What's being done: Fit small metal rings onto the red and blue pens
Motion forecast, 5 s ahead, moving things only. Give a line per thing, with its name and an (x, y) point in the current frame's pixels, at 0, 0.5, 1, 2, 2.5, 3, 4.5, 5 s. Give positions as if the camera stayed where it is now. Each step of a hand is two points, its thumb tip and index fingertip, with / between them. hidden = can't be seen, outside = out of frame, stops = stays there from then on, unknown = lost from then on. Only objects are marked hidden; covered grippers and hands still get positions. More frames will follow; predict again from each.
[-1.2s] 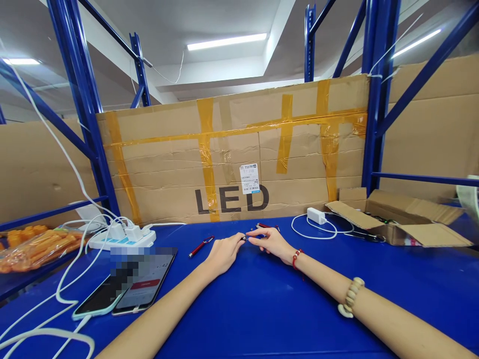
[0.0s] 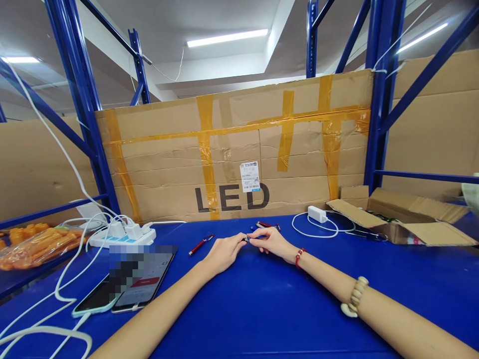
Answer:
right hand: (248, 241)/(246, 239) (248, 243)/(248, 243) (246, 243)/(252, 246) (248, 240)/(252, 245) (245, 241)/(246, 239) (245, 245)/(247, 244) (250, 243)/(256, 247) (247, 241)/(256, 247)

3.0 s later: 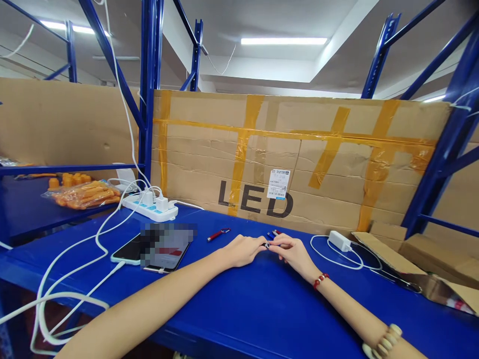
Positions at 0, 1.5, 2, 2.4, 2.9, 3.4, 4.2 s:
dark blue pen: (265, 244) (267, 244) (267, 244) (268, 243) (265, 243) (256, 234) (254, 233)
small metal ring: (268, 245) (272, 245) (271, 244) (267, 241) (263, 237) (259, 234) hidden
left hand: (265, 248)/(264, 248) (268, 249)/(268, 251) (268, 247)/(268, 250) (267, 248)/(273, 244) (260, 247)/(264, 244) (252, 237)/(255, 235) (255, 235)/(256, 231)
right hand: (268, 247)/(267, 246) (273, 246)/(278, 252) (271, 244)/(277, 252) (270, 241)/(277, 253) (262, 244)/(269, 254) (257, 230)/(256, 229) (256, 231)/(254, 231)

